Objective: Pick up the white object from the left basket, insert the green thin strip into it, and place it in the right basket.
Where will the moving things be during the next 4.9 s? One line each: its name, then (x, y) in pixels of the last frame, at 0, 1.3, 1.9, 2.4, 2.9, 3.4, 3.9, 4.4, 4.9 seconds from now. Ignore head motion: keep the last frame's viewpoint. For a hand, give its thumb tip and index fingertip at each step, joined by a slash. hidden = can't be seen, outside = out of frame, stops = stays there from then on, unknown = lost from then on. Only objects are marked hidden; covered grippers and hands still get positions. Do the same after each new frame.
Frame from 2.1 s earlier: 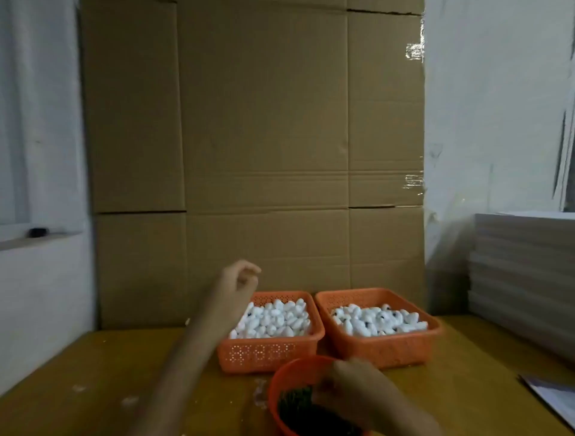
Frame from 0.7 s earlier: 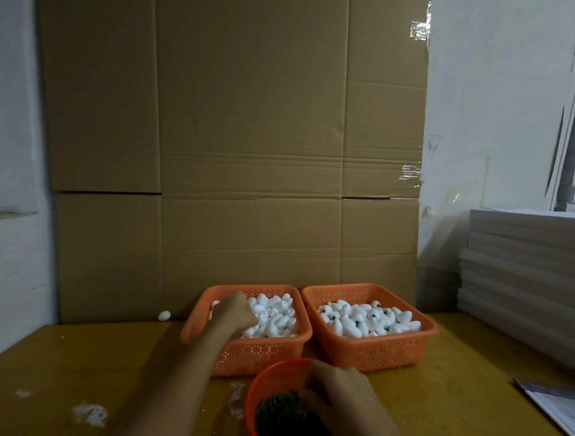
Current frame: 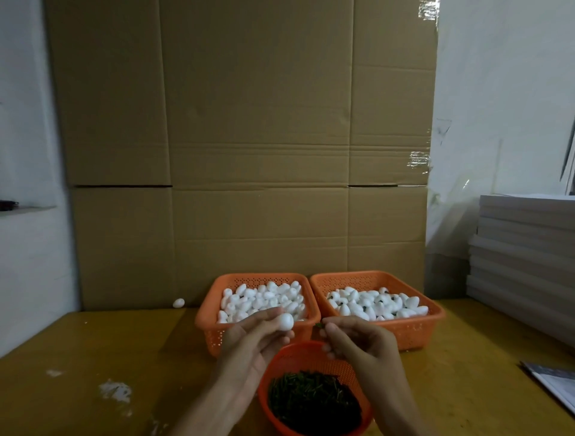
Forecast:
white foam bud: (285, 322) (332, 310) hidden hidden hidden hidden hidden hidden hidden
thin green stem: (320, 325) (342, 319) hidden hidden hidden hidden hidden hidden hidden
white foam bud: hidden hidden hidden hidden hidden hidden hidden (268, 313) (296, 329)
thin green stem: hidden hidden hidden hidden hidden hidden (312, 362) (316, 345) (321, 328)
left hand: (283, 324)/(285, 314) (316, 348)/(307, 308) (319, 400)/(326, 384) (325, 357)/(319, 357) (274, 297)/(261, 288) (271, 307)/(255, 308) (254, 305)/(248, 307) (273, 317)/(279, 300) (303, 332)/(297, 319)
right hand: (329, 330)/(323, 325) (340, 326)/(343, 323) (317, 363)/(315, 369) (314, 364)/(304, 353) (322, 366)/(315, 357) (310, 380)/(308, 375) (309, 372)/(311, 368) (320, 352)/(319, 346) (338, 329)/(335, 324)

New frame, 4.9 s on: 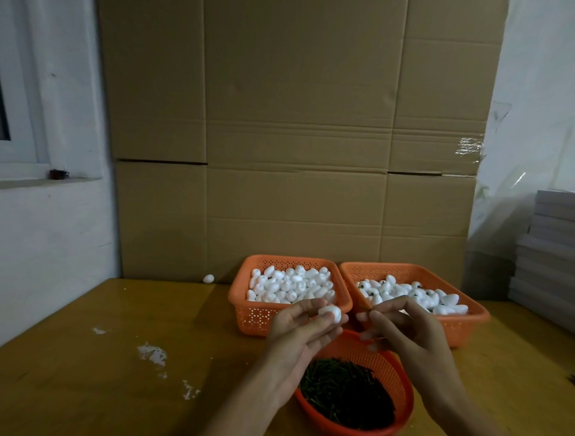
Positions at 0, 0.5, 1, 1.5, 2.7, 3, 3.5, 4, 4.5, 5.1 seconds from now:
white foam bud: (330, 314) (330, 310) (335, 311) (341, 320) hidden hidden hidden hidden hidden hidden
thin green stem: (357, 316) (352, 318) (352, 317) (354, 327) hidden hidden hidden hidden hidden hidden
thin green stem: hidden hidden hidden hidden hidden (348, 356) (356, 338) (354, 342) (351, 347) (357, 339)
left hand: (338, 318)/(330, 304) (337, 324)/(325, 298) (340, 321)/(332, 299) (349, 334)/(343, 296) (339, 357)/(343, 351) (346, 353)/(345, 337) (290, 293)/(281, 286) (295, 298)/(276, 278) (281, 290)/(276, 284) (313, 327)/(308, 307)
right hand: (376, 318)/(371, 313) (364, 331)/(362, 324) (366, 331)/(361, 322) (360, 338)/(357, 331) (344, 378)/(342, 364) (351, 362)/(352, 360) (364, 344)/(362, 341) (361, 356)/(364, 347) (352, 357)/(346, 337) (354, 345)/(358, 343)

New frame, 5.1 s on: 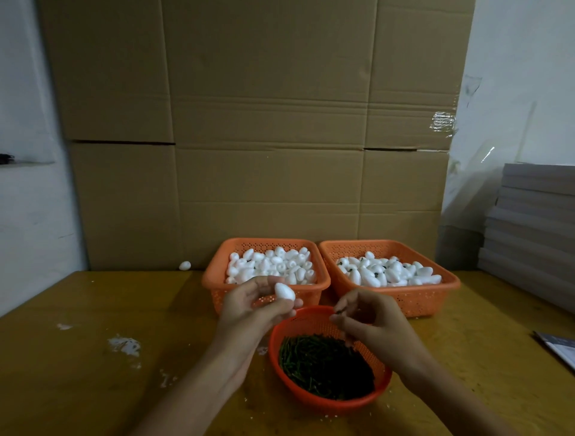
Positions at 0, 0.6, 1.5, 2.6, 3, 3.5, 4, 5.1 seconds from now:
white foam bud: (285, 292) (290, 308) (302, 314) (381, 264) stops
thin green stem: (336, 313) (320, 305) (316, 314) hidden hidden hidden hidden hidden
left hand: (292, 305)/(286, 285) (291, 308)/(287, 296) (308, 324)/(290, 304) (340, 374)/(329, 376) (332, 367)/(324, 375) (280, 267)/(270, 286) (283, 277)/(267, 269) (268, 248)/(264, 242)
right hand: (334, 319)/(337, 316) (333, 308)/(320, 298) (321, 320)/(315, 312) (387, 288)/(386, 281) (329, 316)/(329, 326) (315, 371)/(304, 352) (316, 371)/(305, 356) (317, 364)/(309, 355)

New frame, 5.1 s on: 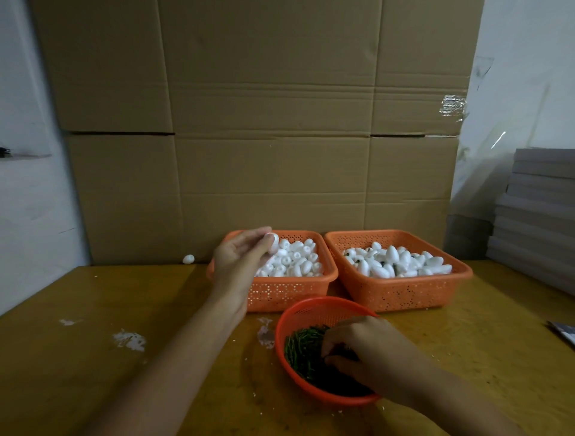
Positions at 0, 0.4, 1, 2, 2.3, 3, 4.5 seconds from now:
white foam bud: (271, 243) (279, 288) (294, 307) (289, 301) (295, 302) (292, 295) (339, 284)
thin green stem: hidden (329, 320) (319, 322) (327, 324) (323, 323) (323, 318) (352, 291)
left hand: (273, 239)/(270, 233) (279, 289)/(276, 274) (303, 319)/(293, 293) (303, 311)/(295, 289) (307, 309)/(301, 287) (288, 284)/(291, 289) (327, 322)/(325, 307)
right hand: (326, 357)/(318, 348) (335, 320)/(339, 331) (326, 320)/(331, 331) (330, 322)/(339, 333) (331, 322)/(337, 331) (330, 317)/(336, 330) (357, 296)/(352, 294)

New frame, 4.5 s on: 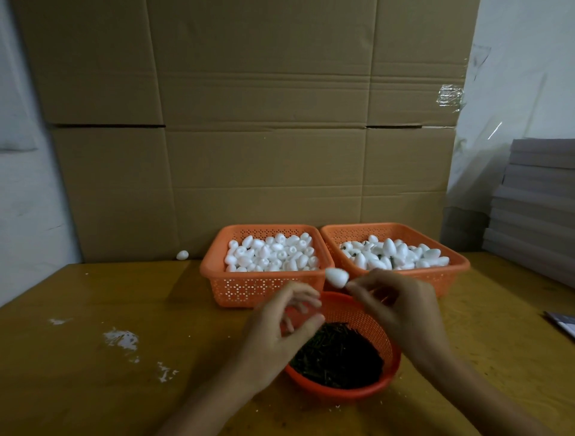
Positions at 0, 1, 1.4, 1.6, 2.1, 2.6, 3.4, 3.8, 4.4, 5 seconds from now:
thin green stem: hidden hidden (330, 327) (316, 311) (322, 323) (321, 318) (323, 321) (325, 326) (316, 323) (319, 302)
left hand: (324, 317)/(322, 301) (325, 339)/(335, 347) (322, 324)/(330, 316) (319, 321)/(318, 295) (321, 327)/(314, 277) (313, 321)/(305, 294) (261, 243)/(264, 242) (267, 263)/(260, 247) (257, 249)/(247, 255) (278, 292)/(281, 278)
right hand: (354, 289)/(349, 288) (426, 265)/(429, 261) (424, 255)/(436, 246) (372, 265)/(370, 264) (327, 319)/(326, 321) (329, 322)/(325, 313) (326, 326)/(327, 327) (326, 333)/(326, 330) (323, 326)/(317, 323) (332, 302)/(331, 304)

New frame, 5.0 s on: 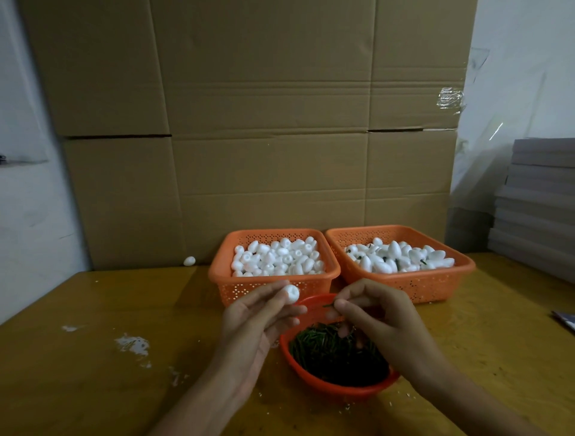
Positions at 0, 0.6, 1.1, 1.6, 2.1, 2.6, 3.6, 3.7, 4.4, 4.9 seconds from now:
white foam bud: (290, 294) (303, 309) (308, 315) (336, 284) (429, 254) (428, 253) (423, 250) stops
thin green stem: (327, 305) (320, 311) (324, 318) (350, 289) hidden hidden hidden hidden hidden hidden
left hand: (286, 295)/(289, 282) (301, 309)/(301, 296) (316, 327)/(305, 303) (330, 331)/(309, 277) (354, 370)/(345, 374) (334, 352)/(340, 365) (284, 262)/(263, 264) (285, 263)/(265, 259) (271, 256)/(266, 254) (324, 321)/(323, 296)
right hand: (339, 305)/(339, 306) (332, 317)/(330, 311) (330, 324)/(328, 317) (356, 297)/(353, 290) (443, 263)/(441, 255) (407, 259)/(408, 244) (350, 367)/(331, 350) (353, 366)/(334, 353) (351, 350)/(333, 333) (339, 360)/(331, 350)

